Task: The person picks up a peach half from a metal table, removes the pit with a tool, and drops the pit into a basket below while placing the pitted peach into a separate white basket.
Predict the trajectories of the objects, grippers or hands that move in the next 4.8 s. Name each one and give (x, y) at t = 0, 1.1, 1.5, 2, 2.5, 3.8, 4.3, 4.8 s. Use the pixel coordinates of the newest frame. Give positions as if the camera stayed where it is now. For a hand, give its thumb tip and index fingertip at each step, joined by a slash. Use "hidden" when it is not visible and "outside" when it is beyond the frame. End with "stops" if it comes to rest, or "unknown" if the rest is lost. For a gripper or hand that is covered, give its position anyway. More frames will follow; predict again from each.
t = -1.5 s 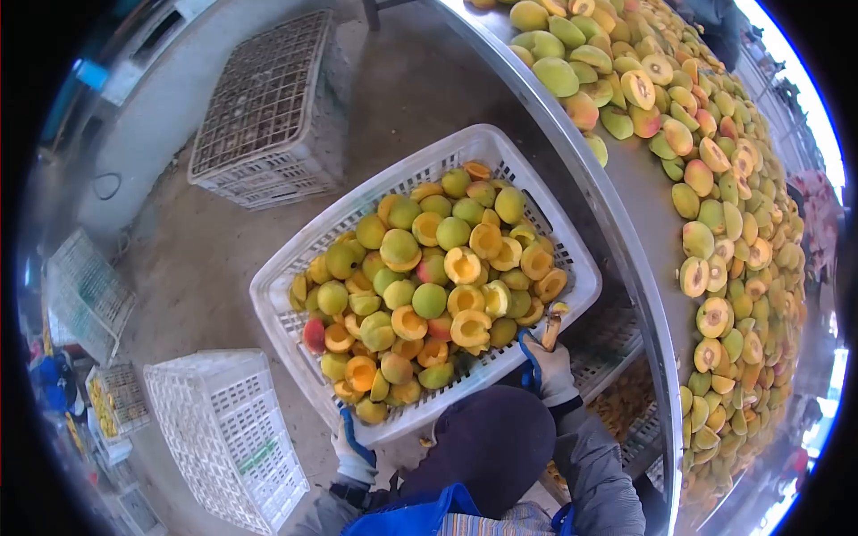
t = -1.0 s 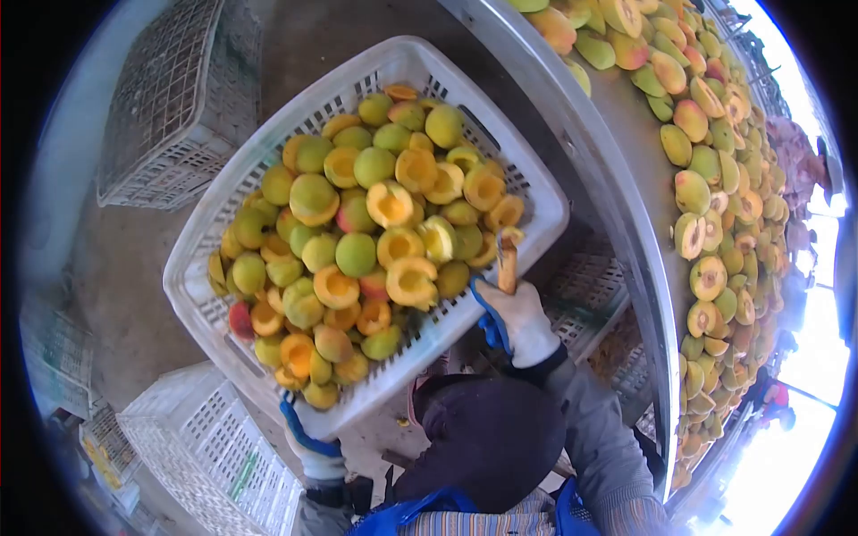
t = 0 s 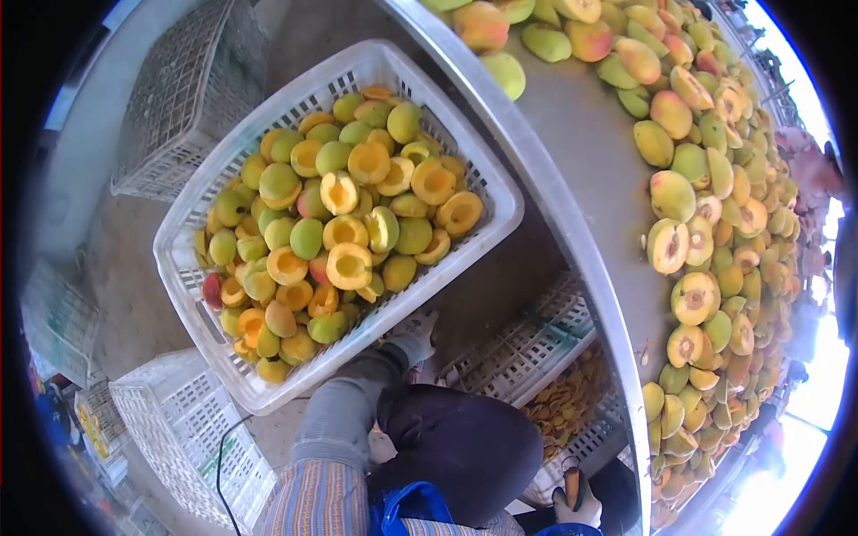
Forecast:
white plastic basket of pitted peach halves: (335, 228) (309, 237) (309, 253) (309, 238) stops
wooden-handled pitting tool: (572, 488) outside outside outside (584, 527) outside outside (568, 492)
yellow peach half: (668, 247) (668, 247) (668, 247) (668, 247) (657, 278) outside outside hidden
left hand: (431, 344)/(435, 318) (336, 354)/(335, 337) (345, 379)/(335, 354) (452, 344)/(420, 300) (670, 291)/(672, 243) outside outside (442, 369)/(393, 326)
right hand: (558, 491)/(579, 474) outside/(577, 531) outside outside/(570, 524) outside/(593, 515) outside outside (548, 511)/(558, 491)

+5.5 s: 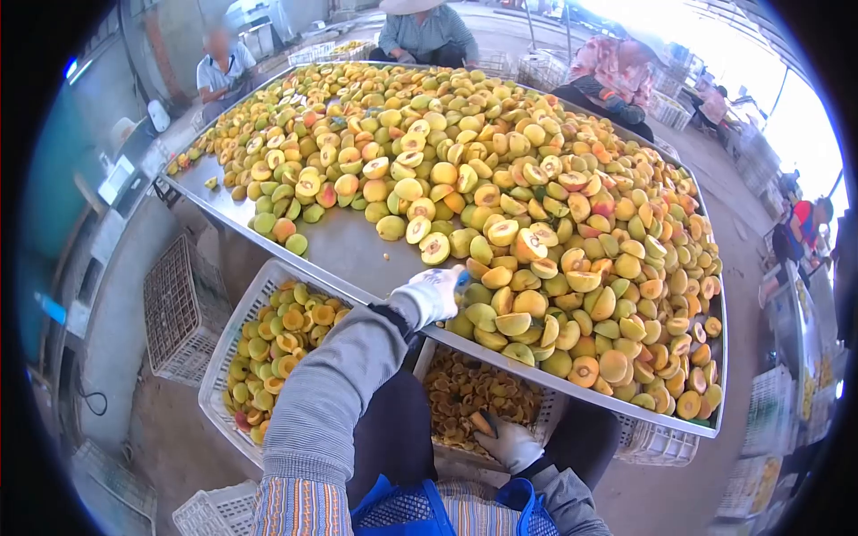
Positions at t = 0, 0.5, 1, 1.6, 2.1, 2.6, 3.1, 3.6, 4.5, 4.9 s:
wooden-handled pitting tool: (481, 425) (491, 426) (484, 440) (481, 435) (471, 447) (487, 452) (497, 420) (495, 423) (488, 432) (481, 434)
yellow peach half: (460, 283) (414, 366) (460, 419) (467, 430) (464, 441) (480, 439) hidden hidden hidden hidden
yellow peach half: (434, 248) (434, 248) (434, 248) (434, 248) (434, 248) (434, 248) (434, 248) (440, 246) (465, 403) (466, 425)
left hand: (451, 302)/(460, 274) (402, 336)/(434, 339) (444, 394)/(467, 386) (435, 390)/(480, 406) (437, 395)/(473, 422) (504, 411)/(495, 443) (325, 330)/(321, 319) (436, 249)/(432, 223) (442, 385)/(471, 368) (435, 392)/(479, 397)
right hand: (477, 436)/(490, 414) (476, 443)/(484, 420) (471, 455)/(479, 430) (474, 449)/(484, 425) (453, 465)/(460, 456) (464, 473)/(467, 456) (491, 435)/(504, 420) (480, 435)/(486, 415) (474, 449)/(487, 418) (468, 451)/(475, 432)

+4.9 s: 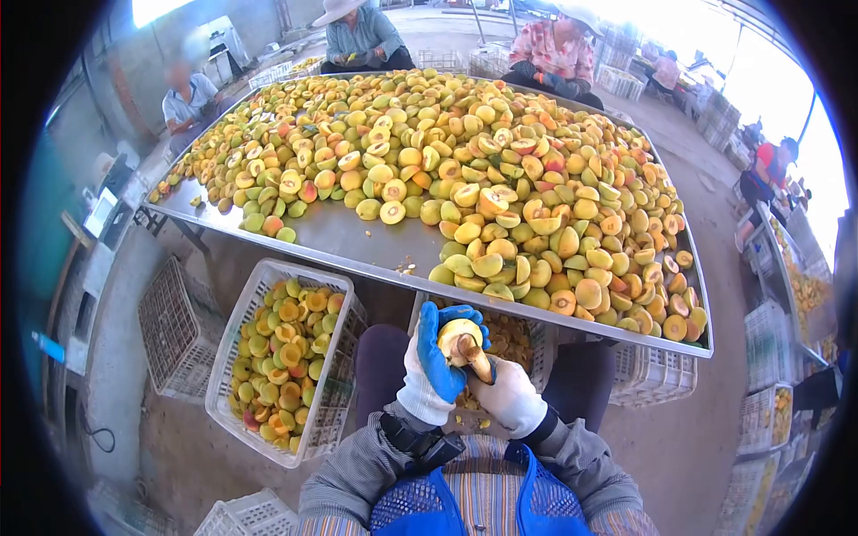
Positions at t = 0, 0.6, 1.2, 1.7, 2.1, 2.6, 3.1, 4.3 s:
wooden-handled pitting tool: (476, 359) (476, 381) (488, 390) (492, 367) (478, 387) (469, 377) (470, 340) (473, 362)
yellow peach half: (459, 340) (468, 355) (485, 373) (329, 321) hidden hidden hidden hidden
yellow-green peach half: (369, 209) (369, 209) (369, 209) (369, 209) (369, 209) (371, 210) (428, 309) (457, 348)
left hand: (426, 311)/(465, 314) (459, 321)/(482, 337) (491, 346)/(500, 354) (327, 321)/(320, 312) (327, 254)/(314, 238) (378, 232)/(378, 213) (420, 295)/(437, 287) (442, 324)/(464, 324)
right hand: (466, 375)/(470, 360) (456, 403)/(459, 394) (463, 416)/(460, 394) (480, 394)/(479, 381) (481, 399)/(485, 380) (471, 388)/(473, 373) (460, 355)/(465, 327) (467, 378)/(470, 364)

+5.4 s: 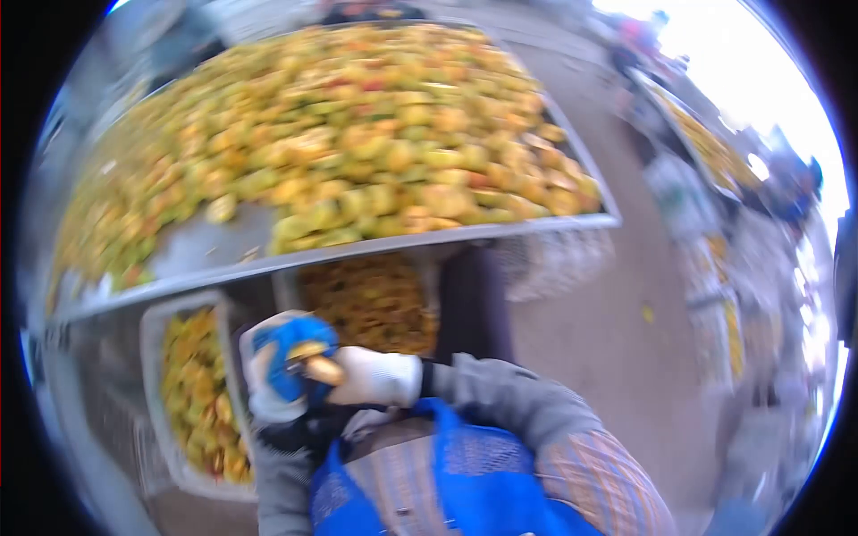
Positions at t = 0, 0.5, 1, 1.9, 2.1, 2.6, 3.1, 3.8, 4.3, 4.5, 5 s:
wooden-handled pitting tool: (322, 370) (359, 365) (371, 320) (361, 342) (362, 350) (350, 310) (337, 321) (338, 286) (353, 305) (347, 335) (350, 340)
yellow-green peach half: (306, 352) (346, 353) hidden hidden hidden hidden hidden hidden hidden hidden hidden
yellow-green peach half: (280, 246) (280, 246) (280, 246) (270, 232) (258, 232) (249, 265) (303, 317) (307, 320) (310, 323) (305, 325) (313, 338)
left hand: (289, 334)/(314, 337) (339, 331)/(342, 317) (174, 405)/(173, 397) (282, 248)/(268, 224) (262, 246)/(253, 224) (214, 253)/(246, 236) (273, 303)/(303, 280) (302, 323)/(319, 299) (296, 311)/(307, 289) (259, 310)/(301, 289) (270, 319)/(308, 303)
right hand: (323, 394)/(320, 386) (359, 393)/(342, 383) (366, 340)/(373, 320) (377, 357)/(373, 352) (382, 360)/(363, 352) (344, 331)/(347, 307) (339, 342)/(338, 297) (321, 308)/(322, 320) (338, 329)/(337, 288) (353, 358)/(345, 309) (355, 360)/(348, 329)

